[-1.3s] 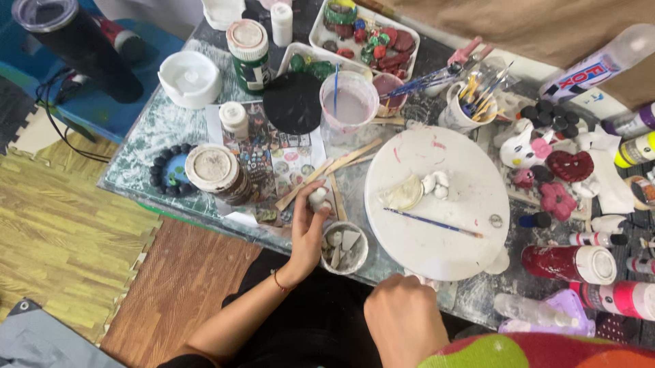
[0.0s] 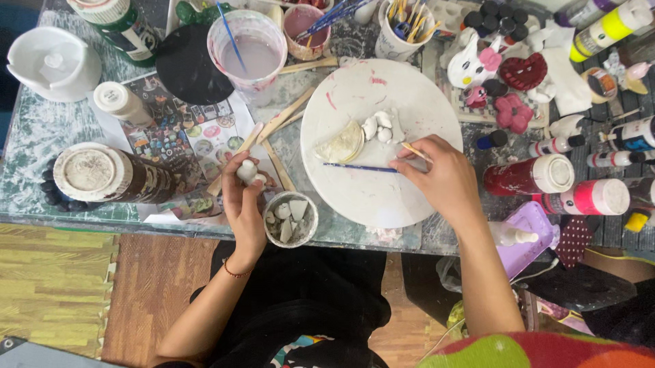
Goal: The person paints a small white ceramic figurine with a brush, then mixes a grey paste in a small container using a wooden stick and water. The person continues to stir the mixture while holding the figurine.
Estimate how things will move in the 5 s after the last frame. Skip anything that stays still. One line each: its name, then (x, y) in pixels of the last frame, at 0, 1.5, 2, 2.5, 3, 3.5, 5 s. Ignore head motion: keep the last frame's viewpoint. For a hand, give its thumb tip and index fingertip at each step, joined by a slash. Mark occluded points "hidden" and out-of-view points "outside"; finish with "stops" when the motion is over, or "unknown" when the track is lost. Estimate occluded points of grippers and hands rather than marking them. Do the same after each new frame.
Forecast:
thin wooden stick: (416, 152) (283, 223) (290, 187) (298, 146) (307, 96) (303, 159) (311, 172)
clear paint-stained plastic water cup: (249, 55) (249, 55) (265, 68) (278, 79) (286, 134) (282, 169) (290, 170)
left hand: (258, 183)/(247, 156) (257, 190)/(247, 161) (261, 189)/(251, 162) (263, 190)/(253, 162) (236, 191)/(240, 157) stops
right hand: (395, 166)/(407, 157) (292, 227)/(277, 221) unknown

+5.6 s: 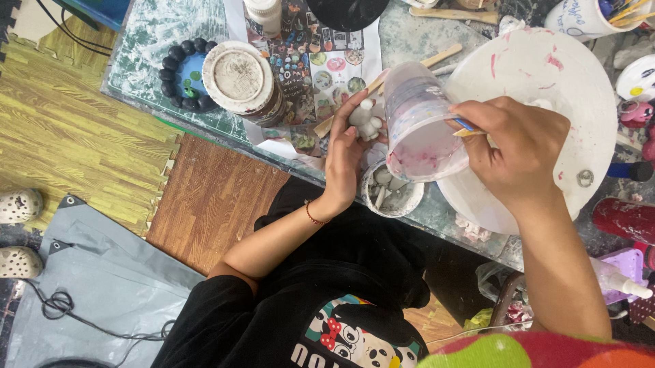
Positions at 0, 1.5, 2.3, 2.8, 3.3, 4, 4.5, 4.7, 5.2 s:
thin wooden stick: (469, 133) hidden (397, 173) (417, 186) (429, 201) (415, 203) (407, 202) (407, 192) (426, 210)
clear paint-stained plastic water cup: (424, 127) (436, 18) (441, 32) stops
left hand: (352, 129)/(364, 92) (362, 132)/(367, 92) (363, 133)/(368, 93) (362, 133)/(367, 94) (364, 137)/(369, 96) stops
right hand: (467, 116)/(462, 108) (501, 32)/(538, 3) (401, 181)/(407, 172) (420, 188)/(417, 174) (436, 202)/(432, 193) (408, 197)/(416, 198) (401, 195)/(409, 196) (398, 188)/(408, 189) (422, 204)/(426, 205)

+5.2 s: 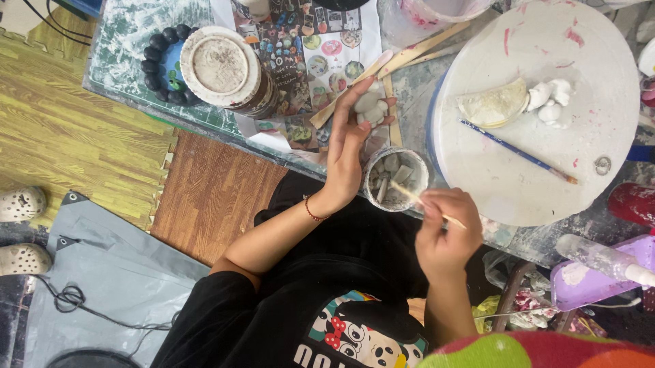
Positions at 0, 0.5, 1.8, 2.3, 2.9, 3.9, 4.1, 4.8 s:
thin wooden stick: (426, 204) (428, 213) (427, 200) (429, 206) (420, 196) (418, 196) (418, 194) (420, 203)
right hand: (421, 197)/(425, 198) (425, 205)/(431, 207) (421, 189)/(427, 194) (429, 200)/(430, 198) (412, 187)/(419, 191) (410, 184)/(419, 189) (406, 182)/(415, 188) (421, 198)/(425, 199)

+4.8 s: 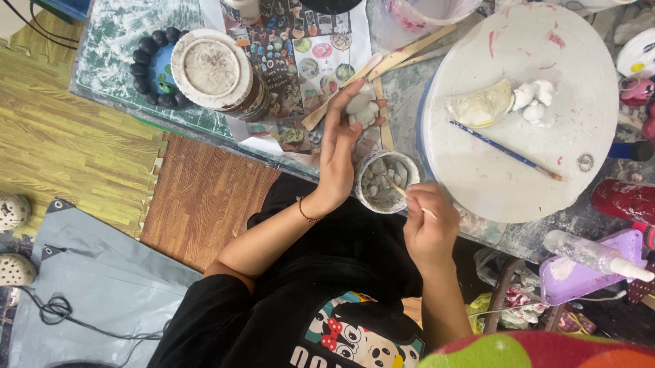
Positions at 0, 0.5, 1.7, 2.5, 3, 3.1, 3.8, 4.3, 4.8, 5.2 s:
thin wooden stick: (413, 201) (416, 209) (418, 197) (404, 204) (403, 209) (397, 209) (392, 207) (395, 204) stops
right hand: (414, 197)/(418, 198) (415, 200)/(420, 200) (419, 189)/(421, 189) (395, 191)/(403, 197) (398, 199)/(403, 202) (390, 198)/(398, 203) (377, 186)/(388, 196) (389, 197)/(397, 199) stops

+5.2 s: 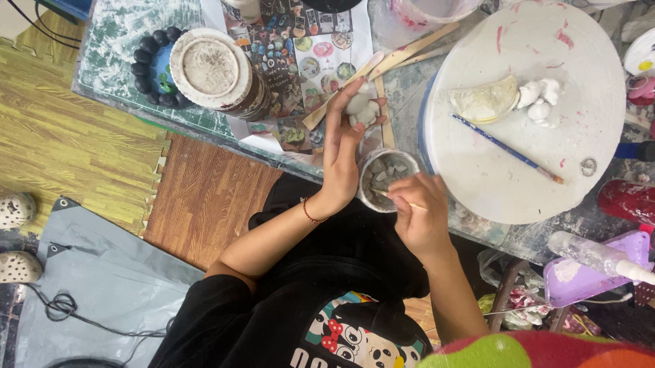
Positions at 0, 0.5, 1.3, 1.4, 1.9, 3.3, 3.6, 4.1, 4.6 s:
thin wooden stick: (400, 200) (401, 208) (406, 204) (406, 203) (401, 197) (428, 196) (415, 187) stops
left hand: (357, 128)/(358, 83) (357, 127)/(358, 81) (365, 129)/(360, 82) (367, 133)/(359, 83) (369, 140)/(359, 85) (374, 146)/(361, 84) (376, 146)/(361, 85) (376, 143)/(361, 85) (376, 139)/(361, 84)
right hand: (391, 192)/(399, 194) (387, 196)/(394, 198) (396, 193)/(401, 194) (401, 192)/(404, 194) (388, 185)/(397, 190) (423, 187)/(424, 186) (409, 176)/(414, 179) (403, 173)/(408, 177) (404, 170)/(409, 173)

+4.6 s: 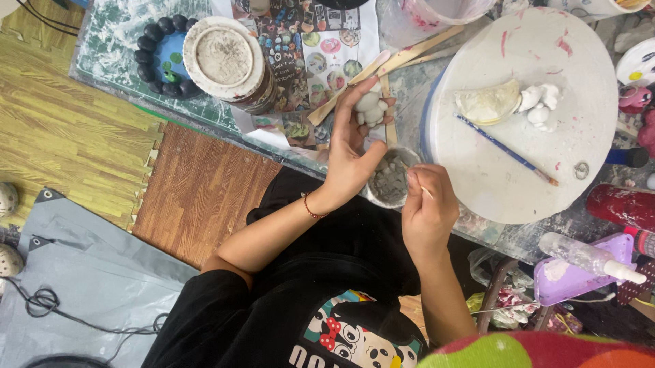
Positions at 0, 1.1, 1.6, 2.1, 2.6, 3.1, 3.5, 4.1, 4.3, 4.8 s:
thin wooden stick: (421, 188) (422, 189) (422, 188) (405, 184) (405, 184) (413, 179) (420, 176) (412, 168) (409, 167) (416, 172)
right hand: (409, 169)/(414, 172) (421, 180)/(421, 178) (412, 175)/(413, 173) (397, 172)/(401, 174) (389, 166)/(395, 168) (408, 167)/(409, 170) (413, 166)/(411, 169) (402, 158)/(404, 164) (397, 157)/(401, 164) (414, 163)/(413, 168)

